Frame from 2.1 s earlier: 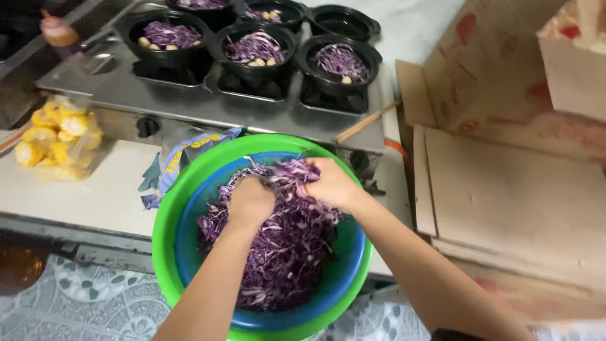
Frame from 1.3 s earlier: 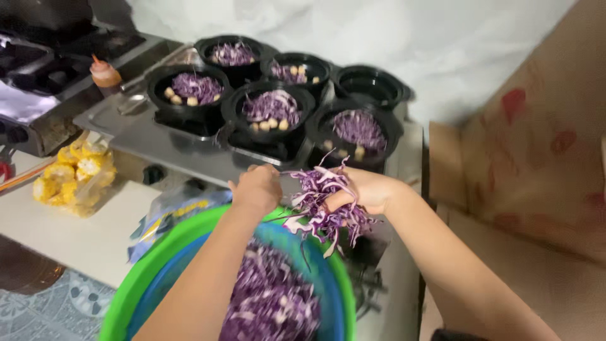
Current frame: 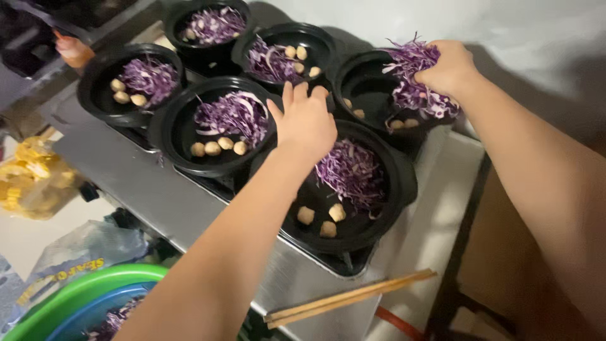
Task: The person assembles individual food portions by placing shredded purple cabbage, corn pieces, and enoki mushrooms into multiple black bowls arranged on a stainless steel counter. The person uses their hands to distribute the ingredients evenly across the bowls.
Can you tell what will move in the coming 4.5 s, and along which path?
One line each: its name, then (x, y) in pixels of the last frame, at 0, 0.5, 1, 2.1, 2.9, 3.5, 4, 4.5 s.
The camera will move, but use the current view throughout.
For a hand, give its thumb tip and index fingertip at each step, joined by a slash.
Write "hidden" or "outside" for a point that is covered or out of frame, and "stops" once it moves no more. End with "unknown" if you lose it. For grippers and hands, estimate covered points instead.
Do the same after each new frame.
handful of shredded purple cabbage: (417, 78) (394, 95) (393, 95) (377, 95) (378, 88) (379, 89) stops
left hand: (327, 120)/(320, 95) (319, 120)/(311, 93) (315, 128)/(310, 104) (323, 136)/(315, 115) (323, 138)/(315, 117) (322, 132)/(313, 112) (318, 130)/(307, 107) (318, 133)/(306, 112)
right hand: (416, 79)/(421, 59) (400, 89)/(400, 66) (417, 39)/(417, 27) (387, 101)/(381, 90) (403, 91)/(391, 88) (402, 93)/(397, 74) (402, 87)/(401, 68) (401, 87)/(396, 77)

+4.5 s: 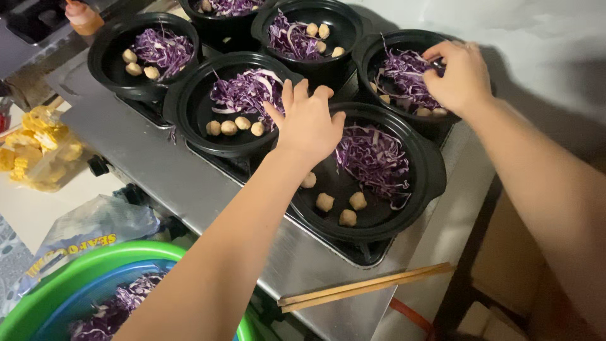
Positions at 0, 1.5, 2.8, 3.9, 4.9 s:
handful of shredded purple cabbage: (407, 78) (404, 73) (419, 79) stops
left hand: (339, 119)/(328, 96) (355, 122)/(341, 95) (333, 129)/(316, 98) outside outside
right hand: (430, 72)/(425, 61) (411, 77)/(409, 47) (527, 56)/(513, 45) outside outside

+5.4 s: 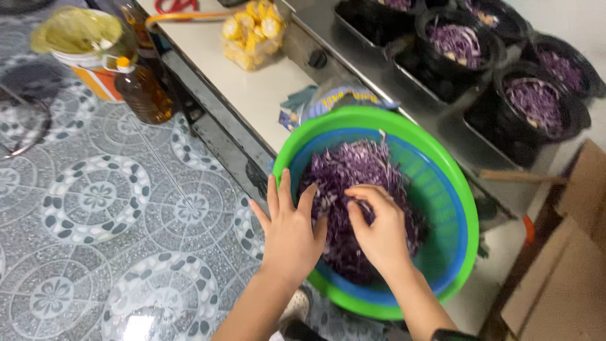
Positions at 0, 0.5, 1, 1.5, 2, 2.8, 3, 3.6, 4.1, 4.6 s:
yellow corn cob slice: hidden hidden hidden hidden (387, 17) (401, 68) (395, 61) (377, 16) stops
yellow corn cob slice: hidden hidden hidden hidden hidden hidden hidden hidden (262, 84) (427, 68)
left hand: (323, 219)/(312, 186) (261, 152)/(243, 114) (206, 120)/(195, 86) (249, 82)/(250, 54) (259, 87)/(257, 72) (309, 46)/(306, 42) (304, 47)/(303, 43) (275, 44)/(275, 50) (281, 53)/(279, 56) (344, 49)/(343, 51)
right hand: (352, 204)/(351, 191) (282, 92)/(280, 81) (272, 68)/(280, 58) (268, 77)/(280, 70) (395, 17)/(412, 18) (406, 74)/(412, 78) (402, 67)/(411, 69) (237, 84)/(247, 63) (244, 72)/(259, 66) (422, 59)/(439, 51)

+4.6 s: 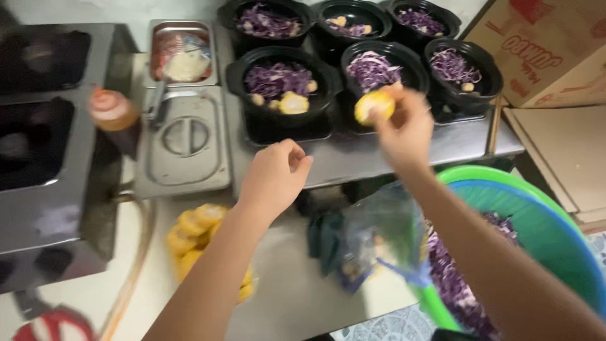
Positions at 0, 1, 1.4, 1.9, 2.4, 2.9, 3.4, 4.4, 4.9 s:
yellow corn cob slice: (374, 107) (386, 92) stops
yellow corn cob slice: hidden hidden hidden hidden hidden (188, 218) outside (256, 26) (256, 36)
left hand: (308, 161)/(299, 160) (319, 129)/(309, 129) (198, 163)/(188, 167) (175, 224)/(163, 225) (181, 207)/(169, 209) (181, 179)/(171, 178) (189, 63)/(183, 67) (185, 66)/(177, 69) (158, 155)/(151, 158)
right hand: (373, 107)/(385, 92) (381, 77)/(379, 73) (231, 231)/(222, 225) (208, 266)/(178, 264) (204, 269)/(186, 255) (191, 228)/(185, 208) (257, 6)/outside (238, 23)/(239, 19) (207, 259)/(177, 250)

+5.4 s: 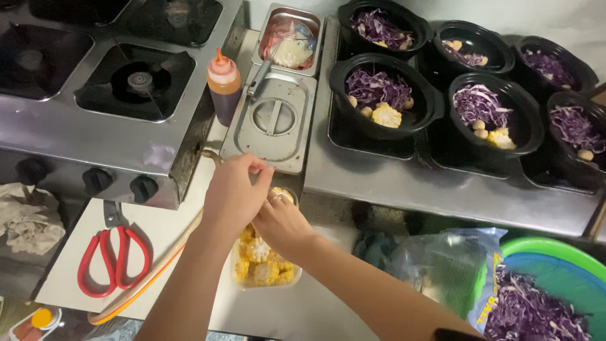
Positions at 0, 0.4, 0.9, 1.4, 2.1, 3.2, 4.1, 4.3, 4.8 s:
yellow corn cob slice: hidden hidden (447, 180) outside (567, 140) stops
left hand: (269, 170)/(261, 171) (291, 169)/(284, 167) (435, 117)/(422, 116) (526, 131)/(518, 115) (502, 122)/(496, 109) (248, 163)/(237, 152) (255, 210)/(244, 202) (255, 210)/(244, 202) (266, 163)/(255, 161)
right hand: (266, 226)/(257, 214) (264, 237)/(256, 228) (427, 182)/(442, 167) (587, 150)/(601, 140) (549, 147)/(543, 144) (267, 266)/(241, 237) (273, 229)/(268, 214) (275, 233)/(269, 214) (273, 218)/(266, 196)

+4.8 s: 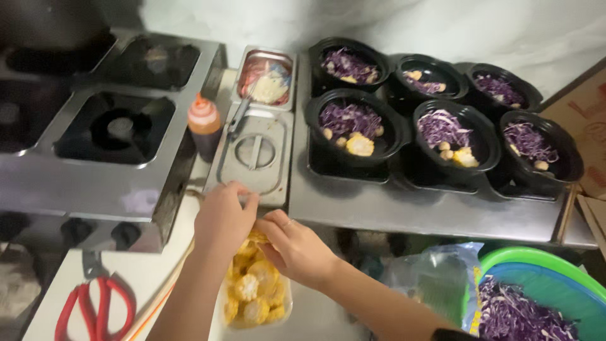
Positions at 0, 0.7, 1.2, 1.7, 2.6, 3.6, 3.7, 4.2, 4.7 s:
yellow corn cob slice: (258, 234) (454, 81) (428, 116) (442, 94) stops
yellow corn cob slice: hidden hidden hidden hidden hidden (369, 263) (416, 278) outside outside
left hand: (253, 196)/(243, 194) (385, 91)/(375, 87) (386, 94)/(379, 89) (353, 91)/(345, 86) (255, 255)/(242, 239) (327, 246)/(312, 225) (363, 262)/(347, 239) outside (592, 263)/(565, 230)
right hand: (264, 249)/(257, 228) (459, 82)/(463, 71) (438, 111)/(432, 109) (431, 88)/(424, 83) (265, 294)/(257, 280) (360, 271)/(369, 251) (408, 281)/(417, 262) outside outside

